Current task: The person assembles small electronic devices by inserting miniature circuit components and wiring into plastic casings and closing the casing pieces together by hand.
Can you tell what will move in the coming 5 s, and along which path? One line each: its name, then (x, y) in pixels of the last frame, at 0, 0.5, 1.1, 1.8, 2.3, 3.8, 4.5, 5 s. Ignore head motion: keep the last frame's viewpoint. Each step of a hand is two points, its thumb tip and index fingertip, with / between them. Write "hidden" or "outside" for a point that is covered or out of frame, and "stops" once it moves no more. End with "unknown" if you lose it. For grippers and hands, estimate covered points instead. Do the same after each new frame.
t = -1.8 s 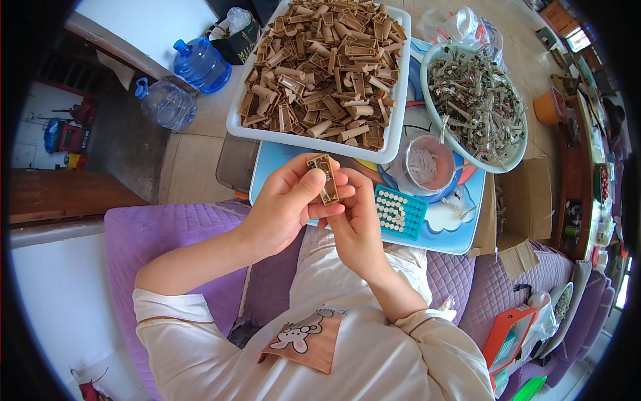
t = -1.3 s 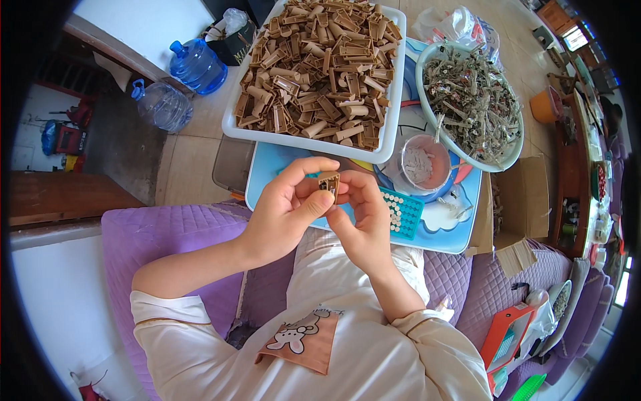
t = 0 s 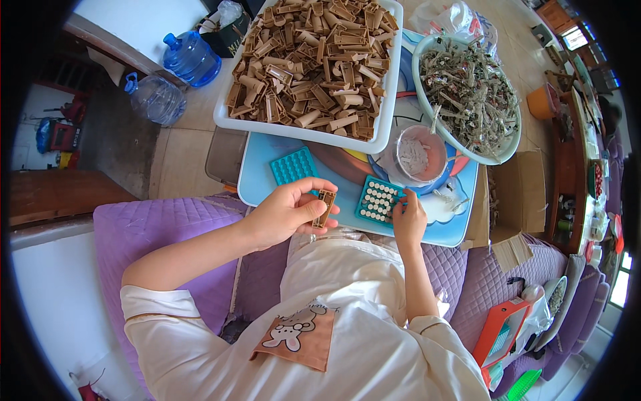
brown casing half with circuit and LED wire: (324, 209) (324, 204) (331, 225) (325, 223) (327, 226) (320, 212) stops
silver button battery: hidden hidden hidden hidden hidden hidden (353, 212) (328, 213)
left hand: (325, 204)/(335, 194) (325, 200)/(336, 188) (333, 225)/(345, 211) (327, 219)/(341, 212) (328, 222)/(342, 213) (318, 212)/(333, 203) (328, 216)/(339, 206) (324, 218)/(336, 207)
right hand: (402, 203)/(406, 191) (404, 204)/(406, 193) (344, 225)/(354, 218) (408, 212)/(410, 203) (402, 213)/(404, 206) (395, 219)/(398, 211) (355, 214)/(366, 208) (335, 215)/(339, 210)

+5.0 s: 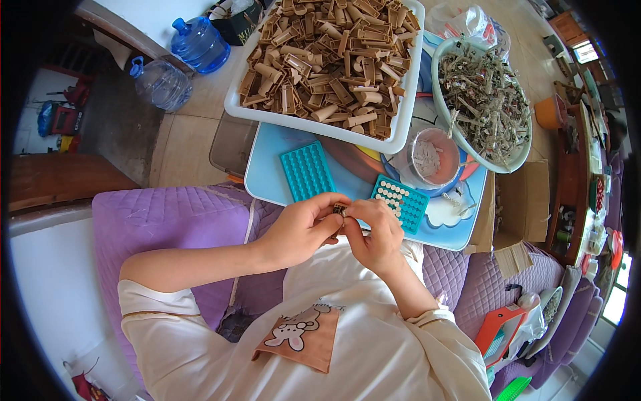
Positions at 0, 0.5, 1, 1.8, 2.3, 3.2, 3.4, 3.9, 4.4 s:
brown casing half with circuit and LED wire: (338, 215) (348, 216) (340, 206) (324, 180) (326, 179) (320, 165) (322, 162) (324, 161) (328, 160)
brown casing cover half: hidden hidden hidden hidden hidden (399, 74) (401, 113) (369, 174) (360, 172)
left hand: (339, 217)/(351, 206) (345, 228)/(359, 206) (343, 219)/(350, 203) (331, 184)/(338, 169) (332, 187)/(339, 170) (313, 153)/(332, 141) (311, 152)/(329, 138) (320, 160)/(329, 136) (326, 177)/(332, 145)
right hand: (350, 215)/(356, 210) (358, 225)/(353, 205) (352, 215)/(348, 187) (371, 45)/(372, 31) (376, 45)/(387, 38) (393, 84)/(393, 70) (401, 122)/(392, 106) (383, 173)/(362, 165) (353, 186)/(347, 165)

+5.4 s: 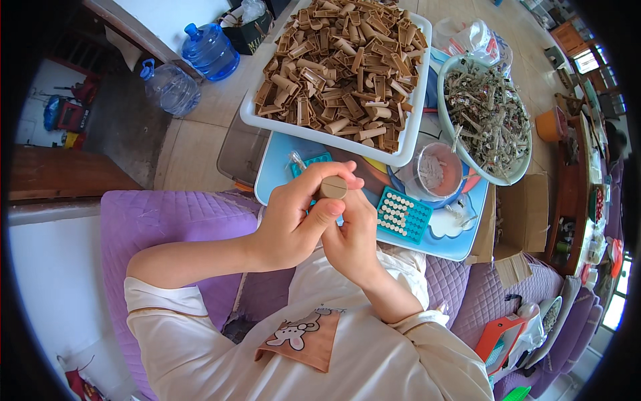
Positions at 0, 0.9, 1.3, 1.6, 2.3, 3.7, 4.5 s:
brown casing half with circuit and LED wire: (333, 190) (355, 235) (340, 262) (342, 239) (343, 220) (340, 208) (349, 209)
brown casing cover half: (335, 183) (355, 231) (340, 259) (344, 236) (346, 217) (343, 208) (351, 209)
left hand: (342, 203)/(349, 170) (358, 256)/(346, 220) (348, 272)/(315, 246) (343, 253)/(314, 224) (350, 253)/(363, 211) (342, 196)/(353, 209) (340, 192)/(359, 200)
right hand: (316, 206)/(321, 191) (360, 244)/(376, 231) (333, 274)/(351, 259) (333, 259)/(346, 242) (368, 230)/(339, 252) (432, 170)/(431, 164) (381, 192)/(382, 188)

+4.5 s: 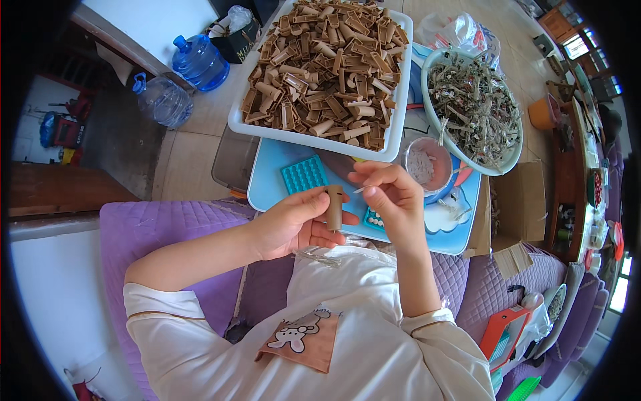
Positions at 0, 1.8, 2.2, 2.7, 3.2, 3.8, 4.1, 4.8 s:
brown casing half with circuit and LED wire: (335, 208) (337, 225) (334, 207) (327, 193) (349, 224) (314, 253) hidden hidden
brown casing cover half: (337, 208) (339, 225) (337, 206) (326, 189) (350, 222) (315, 251) hidden hidden
small white plastic tab: (359, 190) (345, 212) hidden hidden hidden hidden hidden hidden
left hand: (324, 191)/(345, 198) (334, 214)/(347, 213) (331, 206)/(341, 192) (332, 218)/(308, 191) (334, 275)/(325, 178) (340, 284)/(350, 234) (345, 251)/(350, 210) (335, 241)/(341, 234)
right hand: (365, 188)/(365, 185) (350, 208)/(350, 209) (365, 205)/(366, 202) (362, 233)/(338, 231) (329, 239)/(336, 209) (296, 267)/(303, 244) (424, 210)/(418, 195) (520, 188)/(522, 184)

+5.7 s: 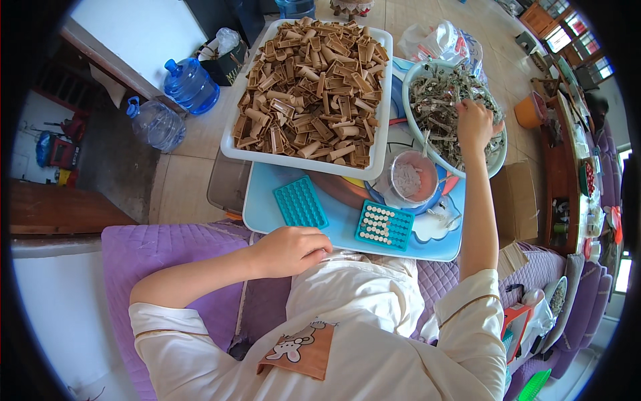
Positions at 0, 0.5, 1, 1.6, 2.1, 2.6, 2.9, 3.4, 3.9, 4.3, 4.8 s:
bundled LED wire with small circuit board: hidden hidden hidden hidden hidden hidden (464, 121) (375, 163) (375, 194) (363, 194) (366, 192)
bundled LED wire with small circuit board: hidden hidden hidden hidden hidden hidden (332, 210) (317, 210) (300, 188) (305, 193) (316, 195)
left hand: (323, 255)/(326, 252) (321, 249)/(324, 246) (321, 250)/(324, 248) (319, 249)/(320, 247) (317, 247)/(319, 243) (336, 253)/(346, 238) (334, 252)/(338, 213) (328, 229)/(332, 233) (323, 224)/(331, 239) (327, 232)/(333, 241) (333, 240)/(337, 246)
right hand: (461, 105)/(465, 105) (507, 64)/(509, 64) (554, 49)/(557, 48) (486, 82)/(482, 80) (577, 54)/(572, 48) (586, 62)/(572, 43) (488, 118)/(460, 95) (394, 164)/(375, 139) (378, 196)/(373, 175) (358, 199)/(356, 180) (363, 195)/(360, 178)

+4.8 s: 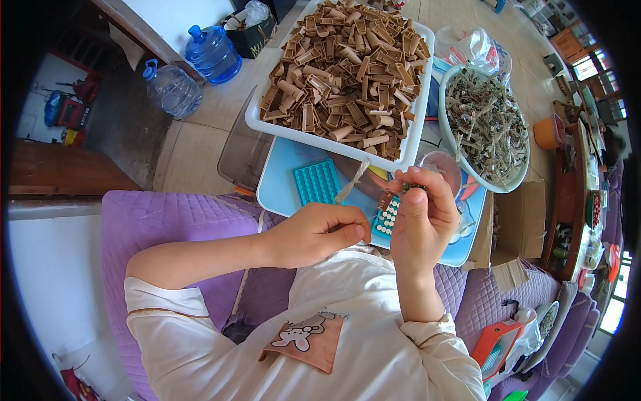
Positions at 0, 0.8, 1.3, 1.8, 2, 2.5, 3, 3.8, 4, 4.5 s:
bundled LED wire with small circuit board: (413, 188) (358, 215) (358, 224) (388, 225) (381, 226) (377, 219) (384, 225) (380, 196) (367, 193) (374, 200)
bundled LED wire with small circuit board: (352, 182) (335, 197) (344, 203) (350, 211) (355, 214) (343, 206) (347, 208) (335, 195) (328, 197) (328, 188)
left hand: (364, 233)/(365, 239) (331, 163)/(346, 169) (343, 184)/(357, 186) (362, 234)/(366, 192) (359, 229)/(361, 207) (341, 177)/(352, 178) (349, 194)/(358, 183) (332, 194)/(332, 185) (322, 194)/(323, 186) (318, 168)/(312, 152)
right hand: (409, 191)/(408, 173) (347, 225)/(347, 206) (350, 233)/(369, 221) (368, 224)/(381, 217) (362, 230)/(371, 219) (373, 220)/(379, 215) (380, 225)/(388, 223) (396, 199)/(394, 204) (378, 196)/(372, 201) (378, 205)/(378, 203)

